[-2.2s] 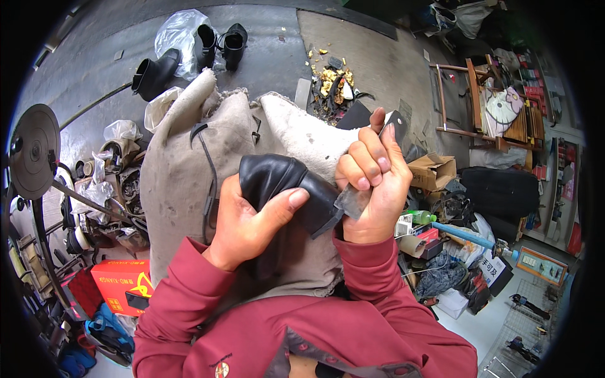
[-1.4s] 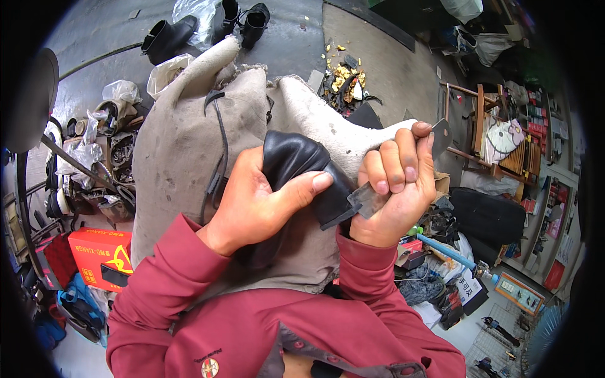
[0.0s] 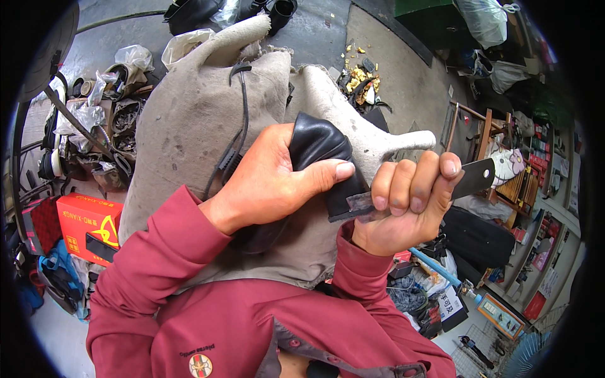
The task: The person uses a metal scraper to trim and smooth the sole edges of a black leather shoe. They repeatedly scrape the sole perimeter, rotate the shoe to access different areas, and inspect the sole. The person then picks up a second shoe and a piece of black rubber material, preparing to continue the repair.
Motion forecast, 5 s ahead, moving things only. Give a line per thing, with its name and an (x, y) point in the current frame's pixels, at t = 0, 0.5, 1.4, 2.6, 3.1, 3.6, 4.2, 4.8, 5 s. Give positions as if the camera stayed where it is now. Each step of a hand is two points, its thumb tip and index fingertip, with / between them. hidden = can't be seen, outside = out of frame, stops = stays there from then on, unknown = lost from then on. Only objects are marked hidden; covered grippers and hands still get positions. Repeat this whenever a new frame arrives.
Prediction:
black leather heeled shoe: (310, 165) (307, 167) (293, 177) (301, 193) (290, 217) (285, 220) (288, 223) stops
flat metal scraper: (421, 190) (413, 205) (441, 165) (424, 198) (403, 187) (412, 154) (405, 151) (412, 148) (415, 145)
left hand: (347, 168)/(329, 176) (347, 168)/(325, 176) (354, 120)/(351, 125) (250, 125)/(262, 34) (323, 202)/(343, 189) (293, 207)/(287, 196) (293, 204)/(287, 197) (300, 203)/(293, 190) (299, 202)/(296, 188)
right hand: (461, 179)/(451, 170) (454, 200)/(432, 186) (469, 153)/(439, 130) (389, 188)/(394, 170) (375, 186)/(371, 167) (451, 137)/(439, 105) (444, 130)/(430, 99) (454, 131)/(438, 97) (458, 130)/(440, 94)

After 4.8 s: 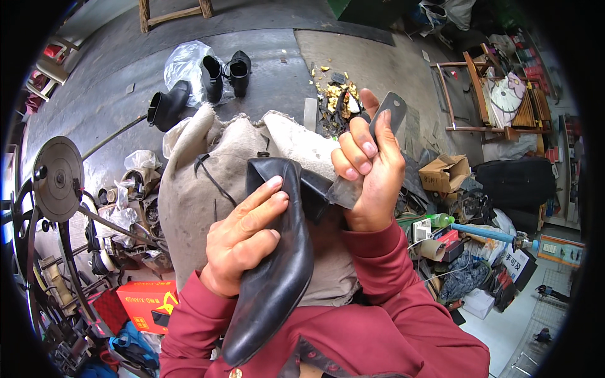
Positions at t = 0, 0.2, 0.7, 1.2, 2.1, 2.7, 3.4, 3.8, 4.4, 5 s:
black leather heeled shoe: (281, 255) (281, 255) (277, 243) (284, 185) (298, 177) (300, 176) (298, 172) (294, 168) (291, 159) (279, 144)
flat metal scraper: (367, 151) (367, 148) (367, 138) (375, 105) (392, 92) (399, 106) (396, 111) (395, 122) (387, 125) (373, 126)
left hand: (286, 238)/(270, 233) (286, 238)/(272, 230) (285, 226)/(276, 213) (304, 183)/(303, 144) (313, 180)/(300, 126) (308, 185)/(295, 127) (313, 184)/(302, 137) (300, 196)/(289, 160) (299, 194)/(288, 162) (277, 181)/(280, 148)
right hand: (398, 113)/(366, 93) (399, 110)/(366, 89) (398, 100)/(360, 78) (401, 68)/(363, 56) (417, 68)/(371, 58) (412, 83)/(379, 81) (400, 84)/(372, 87) (403, 94)/(375, 95) (391, 93)/(364, 95) (378, 91)/(353, 95)

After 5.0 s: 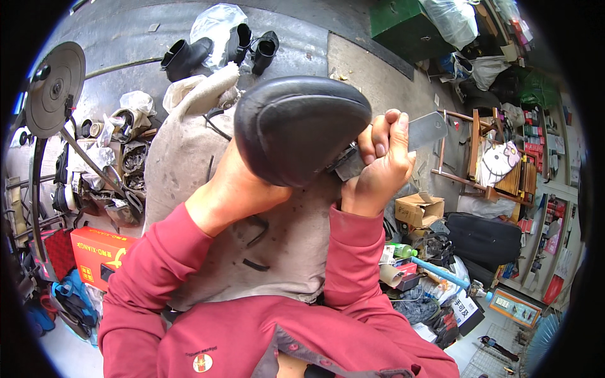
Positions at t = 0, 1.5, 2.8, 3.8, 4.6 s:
black leather heeled shoe: (302, 129) (289, 108) (294, 113) (289, 111) (278, 109)
flat metal scraper: (394, 145) (387, 134) (391, 142) (403, 160) (396, 162)
left hand: (286, 164)/(304, 134) (302, 152)/(316, 138) (301, 152)/(318, 140) (303, 153)/(315, 138) (304, 152)/(314, 134)
right hand: (410, 117)/(388, 112) (412, 98)/(390, 105) (420, 111)/(399, 115) (443, 142)/(424, 139) (437, 146)/(410, 142)

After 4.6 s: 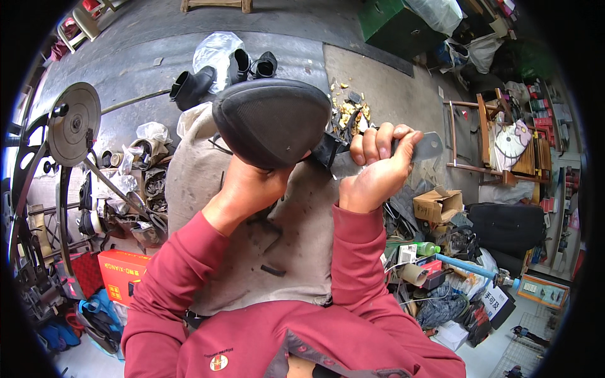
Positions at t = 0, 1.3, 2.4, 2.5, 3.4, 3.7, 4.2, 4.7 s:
black leather heeled shoe: (272, 124) (275, 123) (285, 171) (287, 174) (291, 182) (281, 176) (324, 193) (387, 178)
flat metal scraper: (388, 155) (385, 165) (378, 213) (377, 218) (370, 219) (369, 232) (397, 233) (413, 233)
left hand: (301, 159)/(307, 142) (303, 158)/(306, 141) (291, 142)/(300, 140) (292, 143)/(302, 145) (268, 158)/(291, 148) (243, 148)/(274, 136) (245, 127)/(289, 122) (226, 206)/(229, 185)
right hand: (425, 133)/(398, 134) (421, 138)/(397, 145) (347, 219)/(344, 177) (346, 225)/(341, 184) (353, 210)/(331, 211) (350, 240)/(326, 209) (389, 243)/(375, 190) (436, 223)/(428, 197)

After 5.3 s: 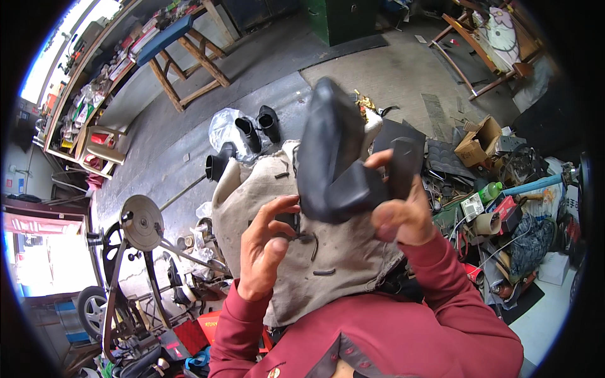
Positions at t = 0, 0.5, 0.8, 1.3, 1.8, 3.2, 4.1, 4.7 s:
black leather heeled shoe: (336, 156) (297, 178) (288, 175) (304, 181) (261, 140) (292, 118) stops
flat metal scraper: (399, 184) (354, 219) (357, 229) (388, 177) (383, 179) (401, 175) (401, 194) (415, 204)
stained beige cloth: (307, 232) (307, 232) (307, 232) (307, 232) (307, 232) (307, 232) (307, 232) (316, 223)
black ribbed rubber piece: (288, 223) (288, 223) (288, 223) (288, 223) (288, 223) (288, 223) (275, 220) (220, 271)
left hand: (286, 238)/(289, 205) (297, 231)/(295, 201) (303, 233)/(293, 208) (296, 208)/(287, 197) (271, 186)/(256, 182) (280, 114)/(280, 103) (259, 237)/(255, 221) (222, 283)/(222, 278)
right hand: (375, 208)/(371, 161) (333, 262)/(315, 225) (340, 267)/(317, 225) (394, 148)/(378, 141) (388, 153)/(372, 150) (394, 177)/(386, 179) (397, 174)/(386, 175) (400, 207)/(404, 207)

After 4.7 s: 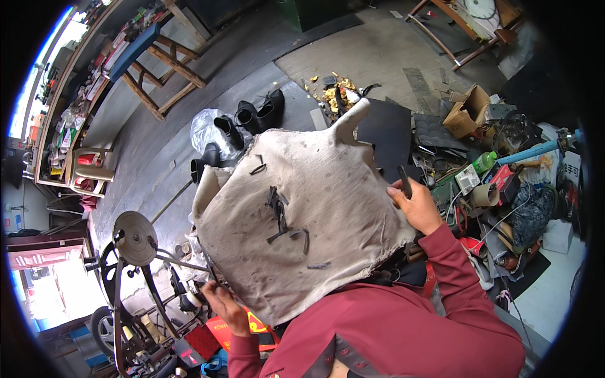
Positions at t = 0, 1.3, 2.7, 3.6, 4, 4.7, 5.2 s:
flat metal scraper: (406, 184) (438, 175) (428, 116) (256, 75) (351, 123) (398, 155) (399, 139)
stained beige cloth: (302, 215) (310, 209) (299, 162) (262, 208) (226, 267) (200, 264) (200, 264)
black ribbed rubber piece: (214, 277) (264, 298) (192, 212) (271, 335) (257, 304) (240, 260) (225, 218)
left hand: (219, 287)/(218, 282) (264, 310)/(259, 309) (189, 224)/(187, 223) (282, 343)/(264, 340) outside (253, 269)/(251, 269) (222, 228)/(229, 242)
right hand: (389, 190)/(394, 189) (433, 191)/(420, 184) (415, 89)/(410, 104) (242, 115)/(237, 121) (189, 361)/(199, 347) (396, 163)/(404, 150) (395, 146)/(405, 134)

